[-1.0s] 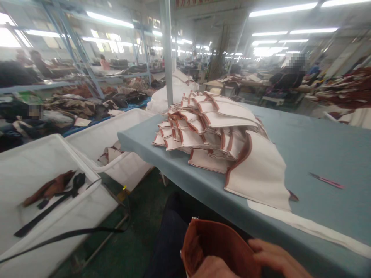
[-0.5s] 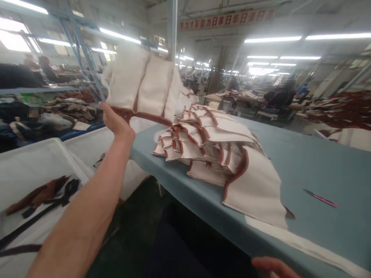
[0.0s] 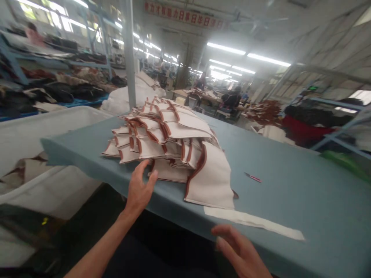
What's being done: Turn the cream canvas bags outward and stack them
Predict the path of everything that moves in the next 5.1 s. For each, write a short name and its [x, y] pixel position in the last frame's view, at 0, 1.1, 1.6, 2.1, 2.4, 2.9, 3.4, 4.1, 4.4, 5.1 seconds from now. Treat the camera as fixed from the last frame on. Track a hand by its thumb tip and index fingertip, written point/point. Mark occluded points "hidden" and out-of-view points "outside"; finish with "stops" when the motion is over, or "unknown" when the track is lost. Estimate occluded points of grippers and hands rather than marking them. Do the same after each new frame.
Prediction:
cream canvas bag with brown lining: [211, 176] [253, 164] [279, 275] outside outside outside outside outside outside outside
left hand: [155, 170]/[150, 162] [199, 187]/[193, 178] [209, 246]/[212, 254] unknown
right hand: [217, 236]/[213, 235] [283, 143]/[272, 141] [299, 231]/[279, 220] [205, 247]/[203, 261] outside/[206, 276] outside outside outside outside outside

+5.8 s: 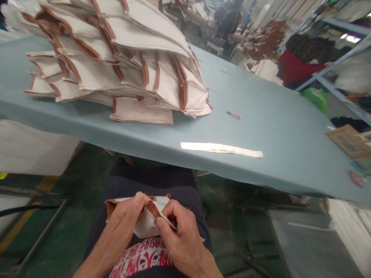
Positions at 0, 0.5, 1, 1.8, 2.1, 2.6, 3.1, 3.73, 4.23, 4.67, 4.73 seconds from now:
cream canvas bag with brown lining: [150, 215] [152, 199] [162, 193] [164, 202] [166, 191] [183, 168] [187, 169] [183, 168] [175, 180] [180, 179] [179, 178]
single white strip: hidden hidden hidden hidden hidden hidden hidden [228, 144] [225, 145] [236, 137] [239, 137]
stack of white strips: [222, 148] [222, 148] [222, 148] [222, 148] [224, 147] [231, 143] [233, 144] [233, 146] [224, 147] [218, 145] [218, 145]
left hand: [149, 195]/[148, 218] [161, 200]/[159, 224] [164, 203]/[167, 214] [165, 189]/[160, 208] [170, 167]/[164, 171] [197, 144]/[192, 140] [200, 144]/[195, 147] [183, 142]/[181, 141] [187, 162]/[186, 148] [184, 158]/[184, 145] [184, 157]/[184, 145]
right hand: [158, 220]/[163, 229] [163, 202]/[164, 213] [170, 213]/[172, 224] [186, 143]/[186, 147] [190, 139]/[190, 147] [203, 136]/[200, 145] [200, 139]/[199, 147] [215, 133]/[207, 143] [200, 142]/[199, 147] [254, 125]/[250, 135] [263, 127]/[257, 134]

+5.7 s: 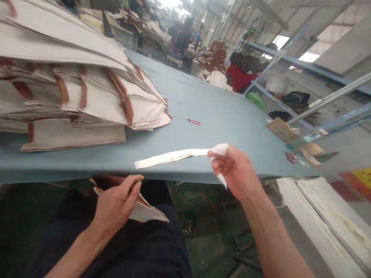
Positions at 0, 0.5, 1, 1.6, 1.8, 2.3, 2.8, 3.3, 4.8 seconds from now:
cream canvas bag with brown lining: [134, 202] [124, 256] [114, 262] [95, 261] [93, 264] [87, 263] outside outside outside
single white strip: [219, 154] [115, 240] [129, 235] [106, 246] [104, 246] [102, 246] outside [113, 262] [81, 277]
left hand: [139, 184]/[143, 179] [143, 273]/[153, 205] [120, 227]/[134, 223] [120, 271]/[130, 277] [121, 268]/outside [117, 263]/[120, 270] [59, 270]/outside outside [70, 266]/outside
right hand: [223, 144]/[213, 153] [136, 226]/[140, 249] [166, 236]/[166, 254] [90, 258]/[89, 264] [92, 261]/[95, 264] [97, 243]/[95, 256] [97, 276]/outside [107, 247]/[117, 257] [80, 267]/[93, 277]

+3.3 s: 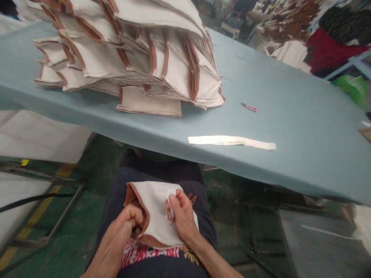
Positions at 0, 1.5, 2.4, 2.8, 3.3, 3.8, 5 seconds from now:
cream canvas bag with brown lining: [158, 215] [150, 213] [151, 209] [157, 203] [154, 193] [154, 199] [153, 222]
single white strip: [170, 205] [168, 204] [168, 197] [175, 197] [172, 198] [164, 203] [175, 272]
left hand: [134, 214]/[134, 233] [159, 194]/[152, 212] [159, 191]/[158, 203] [165, 195]/[162, 201] [165, 198]/[171, 202] [169, 195]/[168, 199] [158, 211]/[158, 228]
right hand: [170, 193]/[170, 203] [169, 197]/[174, 208] [169, 186]/[168, 193] [174, 188]/[172, 195] [173, 189]/[174, 195] [166, 187]/[171, 193] outside/[136, 206]

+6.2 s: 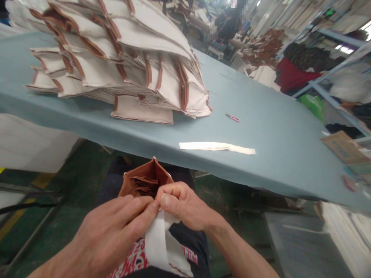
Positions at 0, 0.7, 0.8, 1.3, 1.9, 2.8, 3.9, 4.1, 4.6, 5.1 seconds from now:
cream canvas bag with brown lining: [155, 212] [154, 216] [153, 218] [174, 212] [178, 212] [175, 214] [176, 217] [174, 219] [173, 220] [158, 198]
single white strip: [158, 239] [165, 251] [165, 252] [201, 223] [202, 213] [199, 211] hidden hidden hidden hidden
left hand: [135, 218]/[163, 211] [153, 199]/[128, 225] [154, 197]/[130, 223] [150, 190]/[149, 214] [158, 204]/[161, 212] [157, 202]/[154, 210] [162, 209]/[159, 222] [159, 212]/[163, 224] [155, 205]/[147, 214] [151, 198]/[145, 215]
right hand: [151, 209]/[163, 212] [155, 216]/[174, 223] [159, 215]/[175, 223] [194, 186]/[206, 201] [189, 179]/[198, 190] [187, 179]/[195, 188] [176, 204]/[186, 211] [175, 205]/[182, 210] [167, 202]/[173, 207] [167, 201]/[173, 207]

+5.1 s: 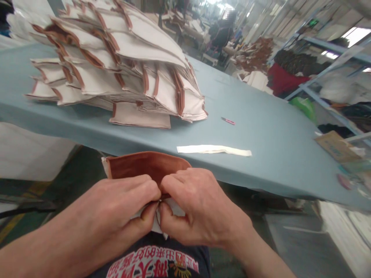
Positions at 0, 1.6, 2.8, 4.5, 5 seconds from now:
cream canvas bag with brown lining: [157, 201] [182, 220] [163, 214] [171, 223] [163, 229]
left hand: [150, 201]/[143, 219] [166, 202]/[155, 224] [147, 196]/[154, 196] [164, 191]/[164, 209] [162, 196]/[171, 203]
right hand: [165, 203]/[171, 210] [166, 215]/[188, 213] [188, 180]/[201, 188] [183, 201]/[193, 200] [174, 204]/[184, 201]

